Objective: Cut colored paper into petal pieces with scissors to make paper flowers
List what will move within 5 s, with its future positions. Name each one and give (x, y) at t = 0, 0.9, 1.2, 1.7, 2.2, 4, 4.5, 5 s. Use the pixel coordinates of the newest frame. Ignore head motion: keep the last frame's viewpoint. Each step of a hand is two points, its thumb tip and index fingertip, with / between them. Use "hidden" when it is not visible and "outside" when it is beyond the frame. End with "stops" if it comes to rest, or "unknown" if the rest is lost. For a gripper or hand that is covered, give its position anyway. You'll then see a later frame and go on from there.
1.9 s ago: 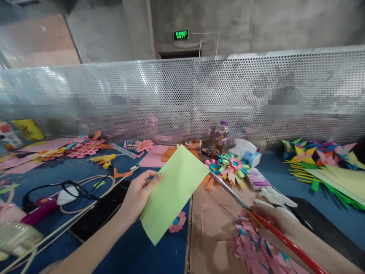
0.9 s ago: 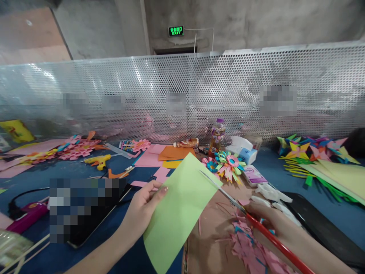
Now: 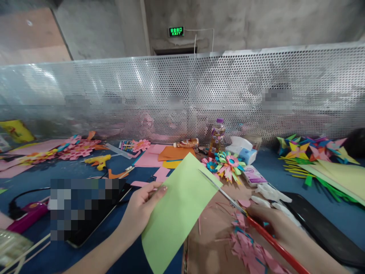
light green paper sheet: (179, 212) (177, 211) (177, 212) (177, 214) (180, 219) outside (96, 240) (117, 247)
red-handled scissors: (249, 219) (245, 218) (245, 220) (247, 220) hidden hidden hidden (207, 243)
left hand: (167, 189)/(170, 187) (165, 188)/(169, 186) (165, 190)/(170, 188) (165, 190)/(171, 189) (168, 196)/(174, 198) (56, 251)/(74, 243) (80, 219)/(96, 207) (101, 221)/(114, 211)
right hand: (246, 226)/(252, 234) (238, 228)/(244, 228) (235, 221)/(247, 229) (238, 224)/(246, 230) unknown

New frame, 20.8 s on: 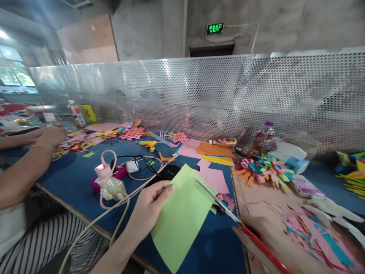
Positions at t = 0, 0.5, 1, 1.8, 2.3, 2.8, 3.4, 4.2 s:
light green paper sheet: (183, 215) (187, 221) (187, 223) (186, 226) (179, 221) (174, 193) (182, 202) (181, 203)
red-handled scissors: (244, 228) (242, 226) (240, 225) (233, 221) (229, 206) (244, 213) (244, 221) (244, 222)
left hand: (173, 189)/(177, 184) (178, 193)/(183, 192) (178, 194)/(182, 198) (179, 197)/(183, 199) (173, 191)/(178, 192) (164, 177)/(164, 171) (172, 181)/(174, 178) (172, 180)/(174, 176)

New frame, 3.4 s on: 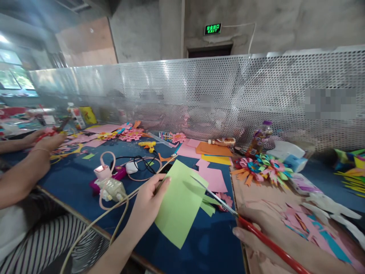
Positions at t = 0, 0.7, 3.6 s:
light green paper sheet: (180, 202) (179, 203) (185, 213)
left hand: (170, 181)/(172, 178) (170, 180)/(172, 176) (174, 187)/(177, 191)
right hand: (233, 224)/(240, 226) (237, 217)/(236, 216) (230, 224)/(244, 235)

